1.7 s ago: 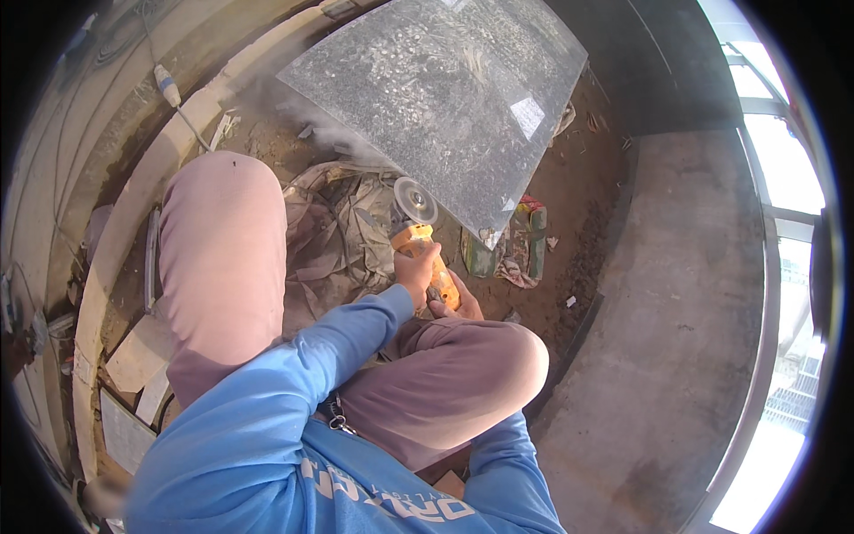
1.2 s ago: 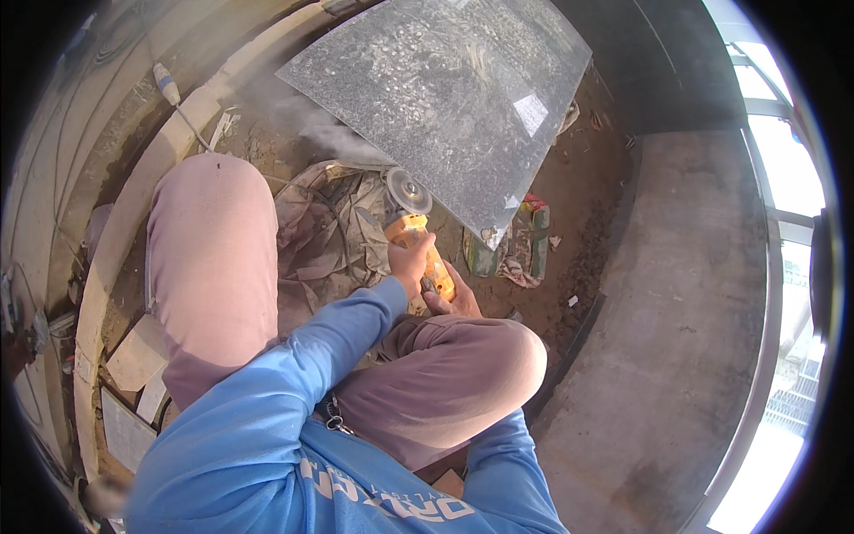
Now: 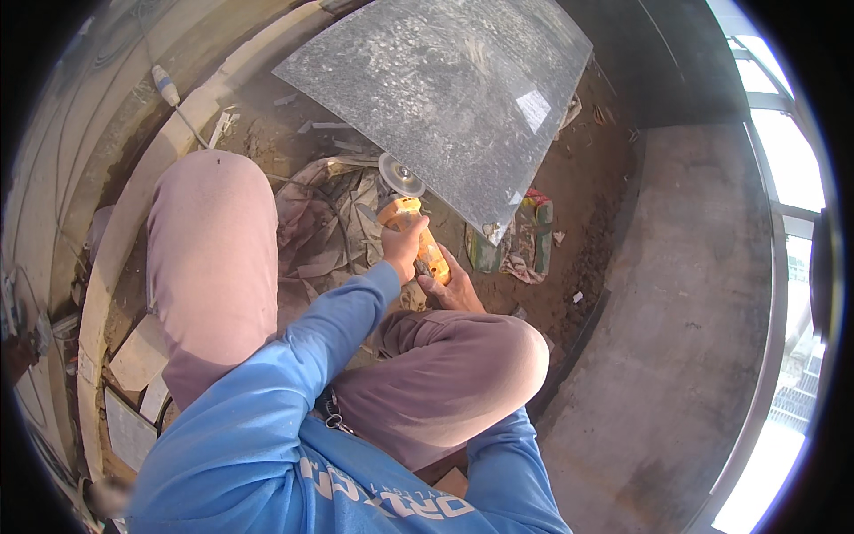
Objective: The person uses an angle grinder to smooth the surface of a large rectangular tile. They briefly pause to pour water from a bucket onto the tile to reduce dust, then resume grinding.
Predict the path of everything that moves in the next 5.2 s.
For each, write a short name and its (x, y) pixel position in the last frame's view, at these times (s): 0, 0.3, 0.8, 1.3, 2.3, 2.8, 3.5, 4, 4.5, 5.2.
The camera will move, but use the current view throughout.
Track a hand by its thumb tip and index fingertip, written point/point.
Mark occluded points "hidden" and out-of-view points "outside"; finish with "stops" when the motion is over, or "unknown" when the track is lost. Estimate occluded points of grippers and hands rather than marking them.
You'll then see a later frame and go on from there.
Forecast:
yellow angle grinder: (414, 227) (417, 233) (429, 248) (429, 248) (414, 225) (422, 240) (433, 253) (428, 246) (419, 231) (430, 246)
left hand: (423, 216)/(413, 218) (430, 226)/(417, 226) (443, 243)/(427, 244) (443, 243)/(429, 244) (429, 220)/(415, 220) (437, 233)/(421, 233) (448, 248)/(430, 249) (443, 240)/(428, 240) (431, 222)/(421, 225) (444, 241)/(428, 241)
right hand: (421, 277)/(435, 246) (427, 287)/(439, 256) (441, 305)/(451, 272) (440, 304)/(450, 272) (422, 276)/(437, 247) (434, 294)/(443, 262) (445, 308)/(454, 277) (439, 300)/(447, 268) (430, 284)/(440, 254) (442, 300)/(450, 269)

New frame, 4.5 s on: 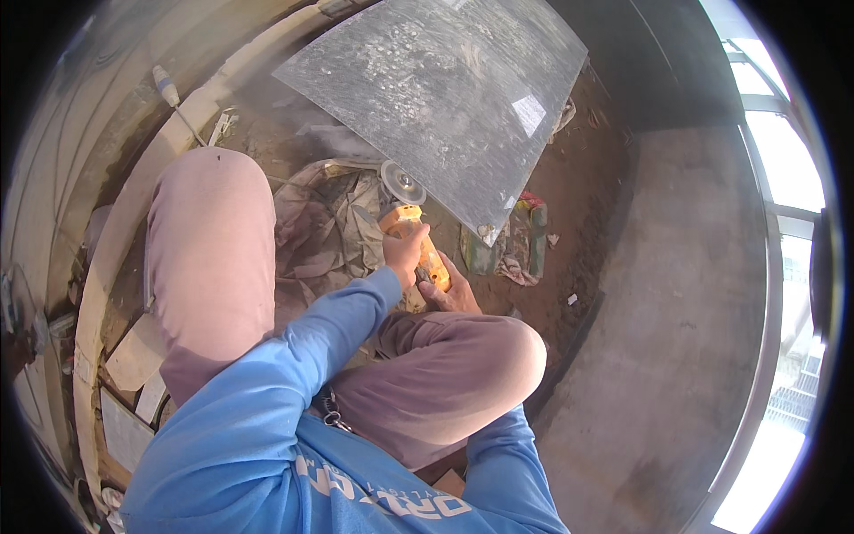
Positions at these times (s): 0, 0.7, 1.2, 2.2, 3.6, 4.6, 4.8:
yellow angle grinder: (412, 232) (423, 247) (426, 253) (412, 231) (425, 247) (415, 228) (415, 232)
left hand: (424, 224)/(414, 226) (437, 241)/(422, 243) (441, 247)/(424, 248) (425, 223)/(409, 222) (439, 243)/(426, 244) (429, 222)/(416, 222) (430, 226)/(415, 227)
right hand: (423, 284)/(433, 255) (435, 299)/(443, 270) (440, 307)/(447, 275) (422, 282)/(432, 253) (436, 302)/(445, 271) (425, 280)/(434, 250) (426, 284)/(437, 254)

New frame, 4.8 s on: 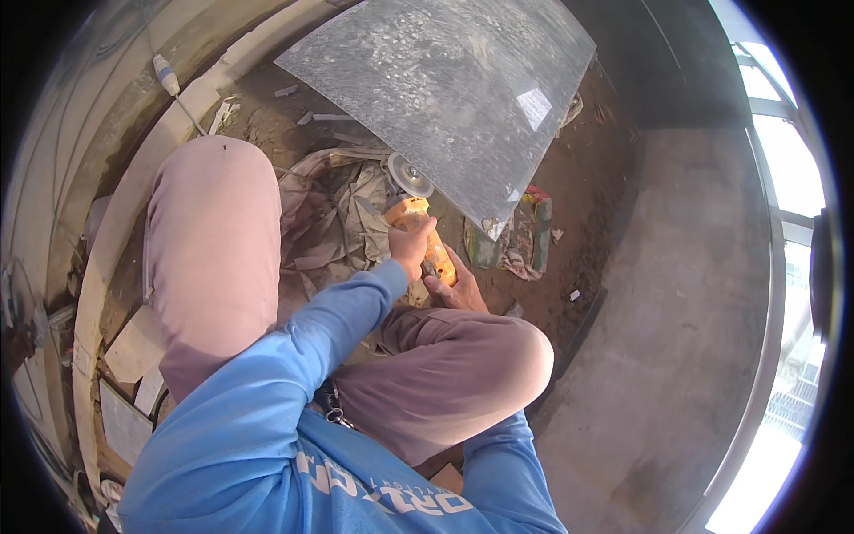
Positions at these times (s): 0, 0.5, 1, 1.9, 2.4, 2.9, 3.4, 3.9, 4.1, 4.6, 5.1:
yellow angle grinder: (418, 226) (433, 249) (429, 244) (419, 226) (424, 235) (434, 251) (432, 245) (427, 239) (424, 233) (397, 230) (397, 179)
left hand: (433, 219)/(417, 220) (447, 243)/(434, 244) (443, 239)/(430, 241) (431, 218)/(421, 218) (438, 229)/(422, 230) (449, 245)/(433, 247) (445, 238)/(432, 239) (443, 233)/(430, 232) (438, 226)/(425, 226) (405, 215)/(394, 223) (409, 150)/(393, 148)
right hand: (428, 279)/(440, 249) (443, 302)/(455, 270) (440, 298)/(450, 267) (429, 278)/(441, 250) (434, 287)/(444, 259) (445, 306)/(455, 273) (441, 298)/(451, 267) (436, 292)/(447, 261) (433, 285)/(444, 256) (411, 278)/(422, 244) (434, 256)/(436, 188)

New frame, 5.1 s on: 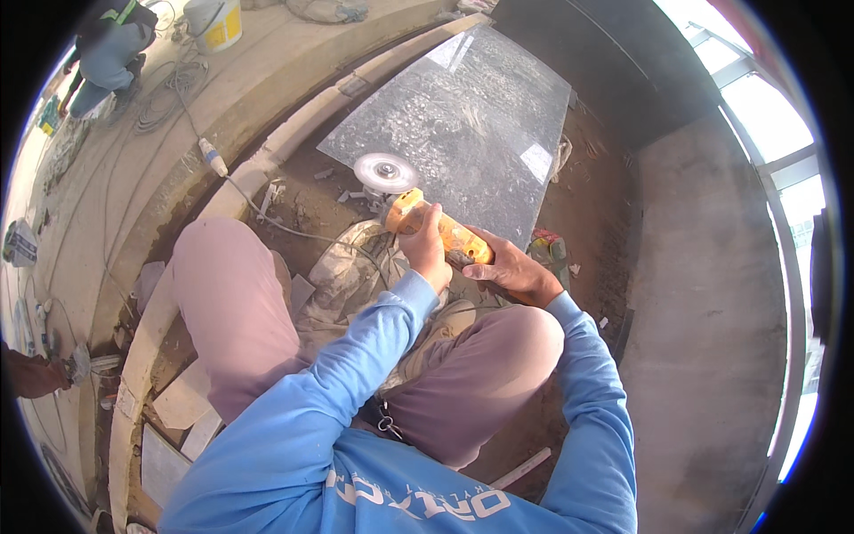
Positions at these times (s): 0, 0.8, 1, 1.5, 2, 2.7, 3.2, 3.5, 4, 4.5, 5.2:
yellow angle grinder: (430, 227) (383, 104) (416, 118) (365, 103) (359, 118) (361, 158) (360, 221) (366, 239) (371, 282) (374, 275) (366, 263)
white and green paint can: hidden hidden hidden hidden (369, 398) (369, 398) (369, 398) (369, 398) (361, 417) (367, 413) (396, 359)
left hand: (434, 205)/(422, 208) (382, 43)/(392, 55) (401, 50)/(412, 66) (353, 41)/(359, 50) (359, 53)/(364, 64) (372, 94)/(370, 109) (365, 174)/(360, 192) (368, 180)/(363, 200) (376, 219)/(376, 241) (372, 216)/(374, 237) (360, 214)/(361, 232)
right hand: (465, 273)/(459, 230) (431, 150)/(408, 167) (540, 143)/(518, 149) (539, 277)/(555, 264) (491, 248)/(501, 226) (472, 279)/(471, 274) (497, 398)/(492, 392) (383, 480)/(395, 466) (341, 459)/(344, 463) (348, 461)/(347, 474) (390, 411)/(397, 414)

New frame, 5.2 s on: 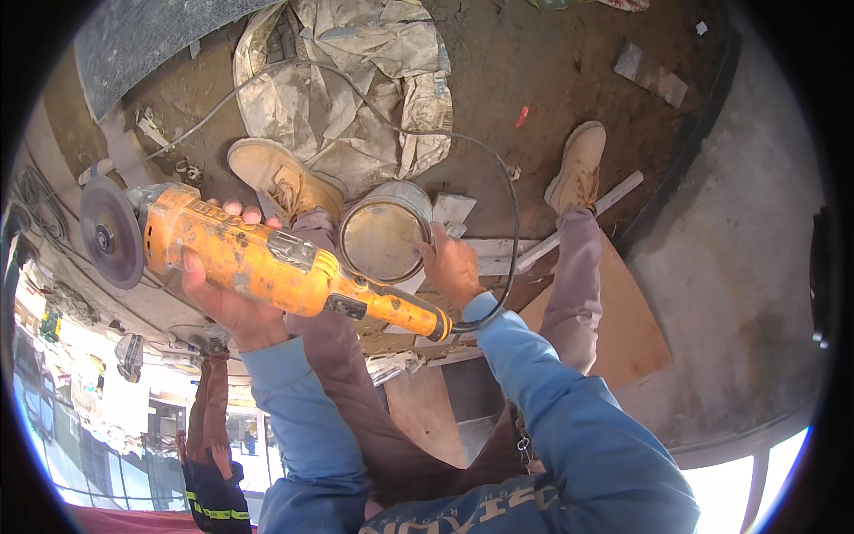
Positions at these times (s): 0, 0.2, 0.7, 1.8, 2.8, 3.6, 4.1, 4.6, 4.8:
yellow angle grinder: (254, 260) (256, 266) (257, 268) (276, 259) (290, 253) (309, 255) (294, 252) (311, 253) (320, 247)
white and green paint can: (388, 232) (408, 229) (403, 229) (483, 226) (518, 217) (529, 214) (523, 214) (529, 216) (536, 216)
left hand: (182, 265)/(208, 200) (183, 269)/(210, 205) (186, 274)/(211, 211) (208, 260)/(233, 200) (222, 249)/(248, 192) (249, 246)/(273, 194) (228, 249)/(254, 196) (244, 244)/(268, 193) (254, 238)/(279, 187)
right hand: (421, 244)/(432, 233) (450, 235)/(453, 210) (377, 278)/(362, 256) (460, 271)/(485, 217) (514, 235)/(564, 227) (548, 211)/(561, 233) (517, 217)/(511, 185) (532, 233)/(531, 224) (531, 248)/(526, 247)

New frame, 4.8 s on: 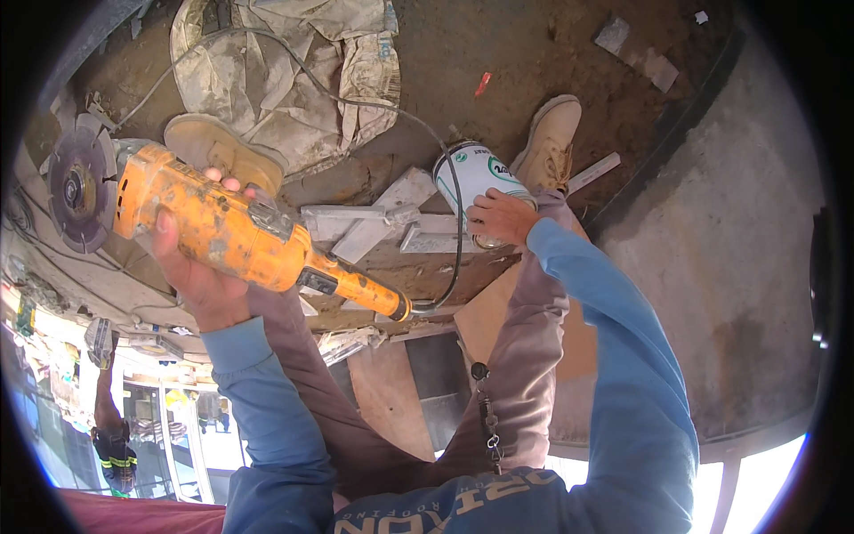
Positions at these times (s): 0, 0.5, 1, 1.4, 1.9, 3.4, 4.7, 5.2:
white and green paint can: (482, 191) (482, 192) (483, 192) (483, 192) (486, 188) (474, 202) (455, 187) (460, 177)
right hand: (483, 228)/(478, 226) (505, 213)/(493, 202) (479, 233)/(472, 215) (497, 217)/(504, 205) (496, 228)/(495, 221) (494, 214)/(527, 214) (470, 206)/(507, 182) (457, 224)/(447, 188)

